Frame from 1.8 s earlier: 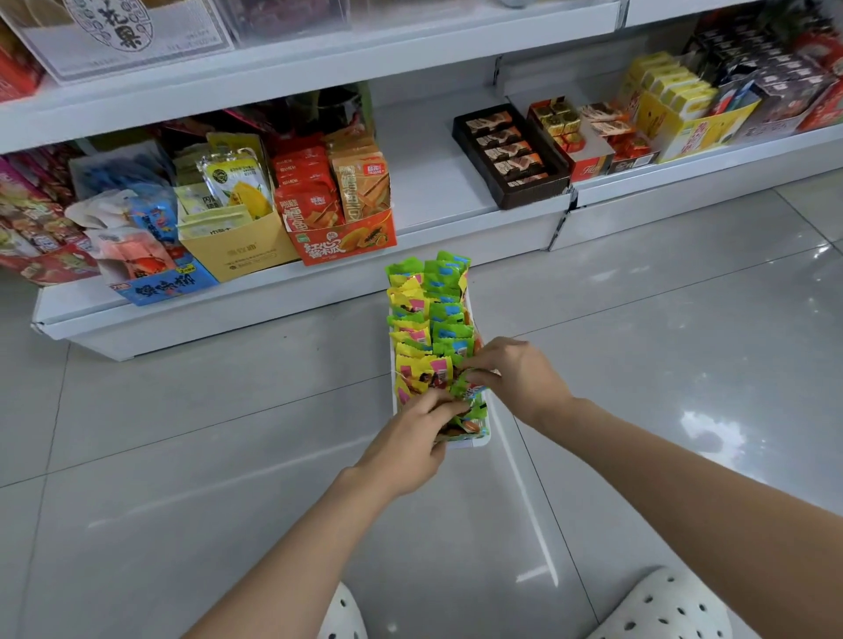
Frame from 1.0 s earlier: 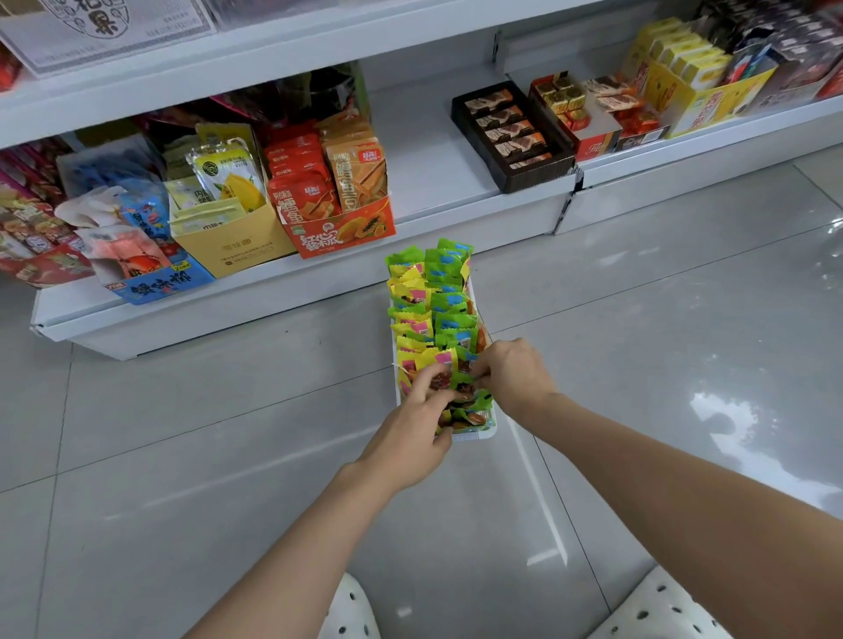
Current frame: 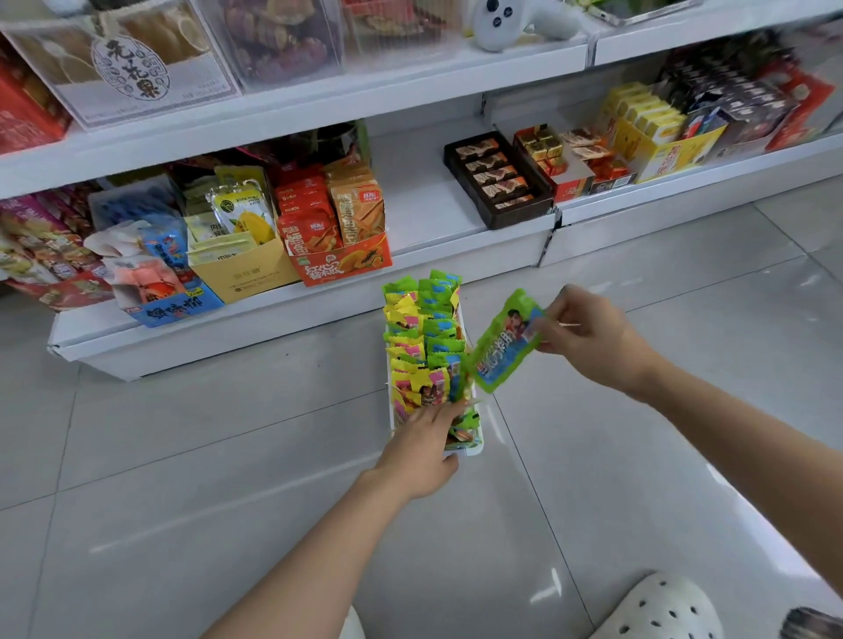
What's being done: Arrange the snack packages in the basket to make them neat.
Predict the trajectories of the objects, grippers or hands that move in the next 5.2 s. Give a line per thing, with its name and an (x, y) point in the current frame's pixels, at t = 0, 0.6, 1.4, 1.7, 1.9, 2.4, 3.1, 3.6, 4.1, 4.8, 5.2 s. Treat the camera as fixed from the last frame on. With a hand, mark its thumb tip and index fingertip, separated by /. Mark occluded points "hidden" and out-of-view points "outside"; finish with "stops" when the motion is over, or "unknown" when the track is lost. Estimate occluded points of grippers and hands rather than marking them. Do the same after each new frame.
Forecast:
green sausage snack packet: (506, 341) (535, 335) (524, 365) (555, 364) (546, 369) (547, 369) (539, 400) (546, 344) (466, 372) (456, 395) (457, 401)
left hand: (455, 449)/(464, 395) (494, 469)/(492, 413) (535, 457)/(554, 430) (543, 460)/(519, 419) (538, 478)/(507, 420) (547, 470)/(531, 428) (481, 439)/(495, 427) (477, 429)/(461, 374) (464, 454)/(467, 397) (453, 426)/(448, 394) (439, 420)/(444, 394)
right hand: (534, 322)/(552, 329) (625, 260)/(639, 269) (611, 286)/(618, 287) (660, 248)/(568, 277) (607, 282)/(564, 312) (601, 279)/(567, 302) (581, 372)/(579, 395) (589, 318)/(585, 327) (494, 348)/(504, 362) (471, 380)/(478, 379) (472, 383)/(475, 378)

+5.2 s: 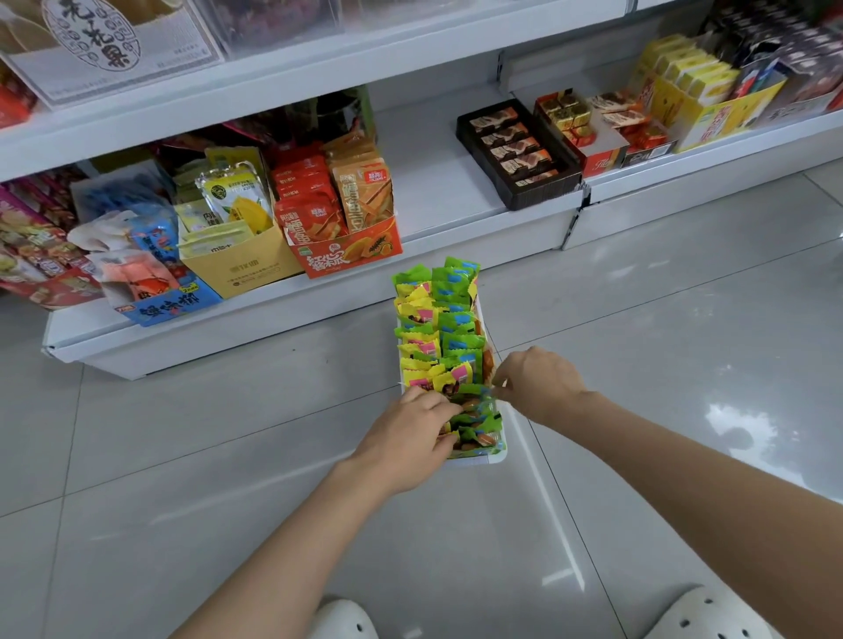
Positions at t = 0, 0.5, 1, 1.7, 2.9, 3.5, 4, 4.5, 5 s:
green sausage snack packet: hidden hidden hidden (462, 368) (466, 370) (469, 342) (514, 392) (532, 390) (593, 327)
left hand: (458, 427)/(463, 396) (440, 422)/(423, 380) (431, 433)/(435, 410) (433, 415)/(432, 407) (454, 368)/(449, 366) (446, 259)/(435, 264) (463, 297)/(501, 296) (511, 303)/(509, 307) (548, 449)/(549, 427)
right hand: (494, 384)/(496, 377) (441, 379)/(438, 363) (445, 378)/(441, 369) (465, 346)/(461, 343) (499, 392)/(499, 392) (481, 354)/(469, 352) (520, 399)/(484, 397) (553, 371)/(517, 379) (612, 325)/(575, 327)

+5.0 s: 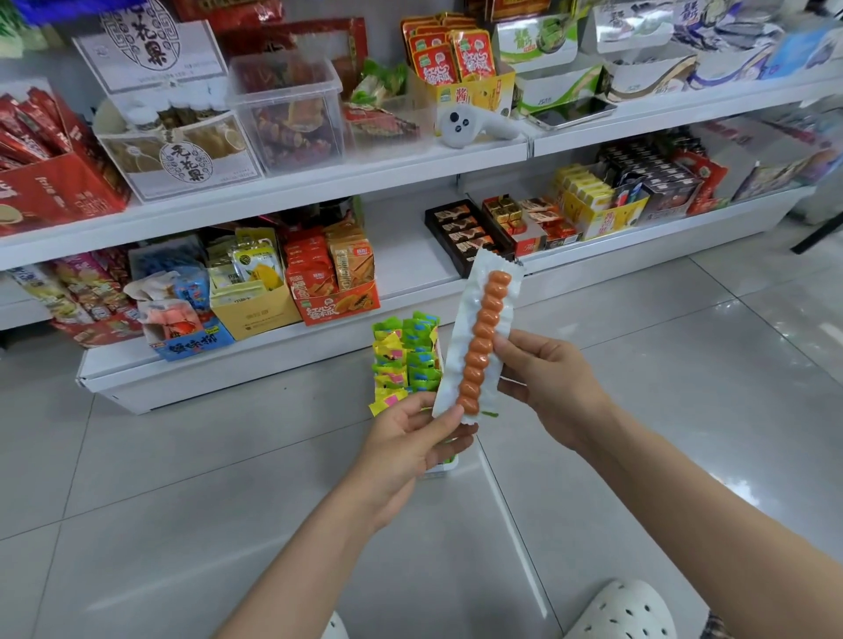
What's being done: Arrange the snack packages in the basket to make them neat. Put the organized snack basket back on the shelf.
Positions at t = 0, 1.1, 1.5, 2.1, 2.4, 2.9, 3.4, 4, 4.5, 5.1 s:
green sausage snack packet: (481, 339) (497, 341) (517, 283) (466, 53) hidden hidden hidden hidden hidden hidden
left hand: (460, 412)/(464, 404) (457, 389)/(456, 377) (441, 326)/(439, 306) (400, 68)/(450, 87) unknown
right hand: (493, 339)/(475, 341) (498, 357)/(485, 352) (624, 210)/(593, 227) (540, 8)/(521, 31) unknown

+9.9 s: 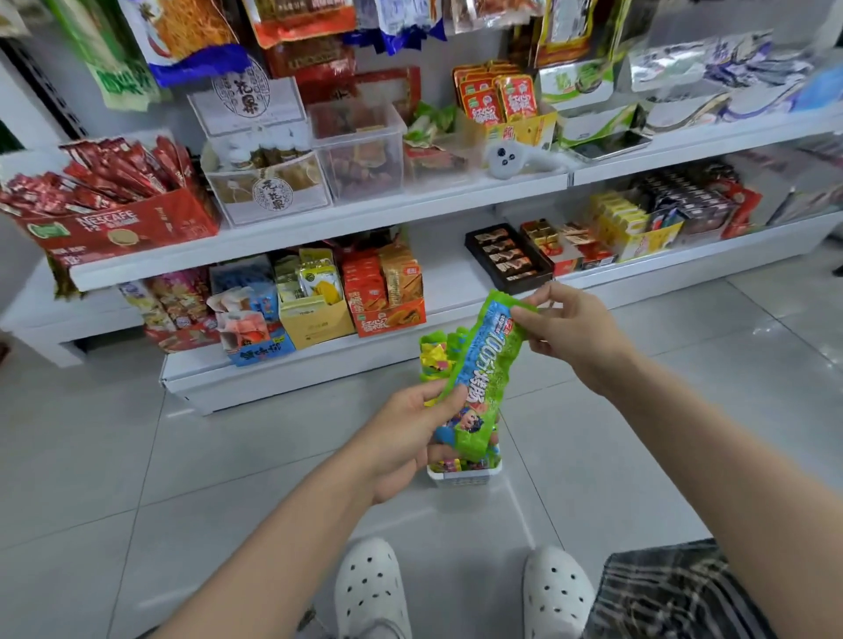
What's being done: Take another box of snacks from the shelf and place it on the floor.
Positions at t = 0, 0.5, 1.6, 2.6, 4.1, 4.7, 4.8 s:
green sausage snack packet: (482, 373) (505, 348) (482, 317) (473, 400) hidden hidden hidden
left hand: (468, 391)/(487, 393) (492, 397)/(498, 393) (461, 353)/(459, 334) (467, 445)/(478, 410) (486, 397)/(484, 382) (459, 377)/(482, 378) (470, 378)/(494, 382)
right hand: (509, 310)/(527, 315) (525, 278)/(508, 273) (553, 248)/(518, 268) (475, 393)/(476, 387) (512, 297)/(515, 305) (522, 289)/(530, 295) (521, 287)/(527, 288)

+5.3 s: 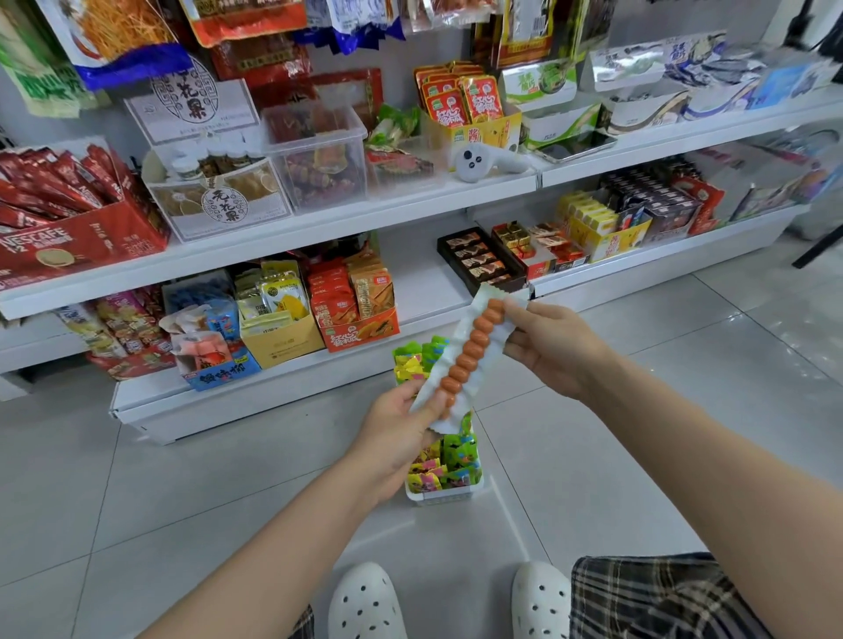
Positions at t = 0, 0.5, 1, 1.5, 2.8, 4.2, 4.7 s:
green sausage snack packet: (469, 356) (478, 339) (470, 355) (460, 352) (446, 401) hidden hidden
left hand: (445, 394)/(456, 387) (440, 367)/(479, 382) (450, 398)/(431, 357) (463, 442)/(447, 397) (440, 456)/(450, 415) (448, 387)/(429, 352) (449, 386)/(454, 380)
right hand: (502, 301)/(486, 314) (517, 282)/(498, 286) (505, 323)/(501, 326) (479, 324)/(474, 325) (446, 393)/(442, 389) (483, 278)/(485, 282) (498, 277)/(501, 278)

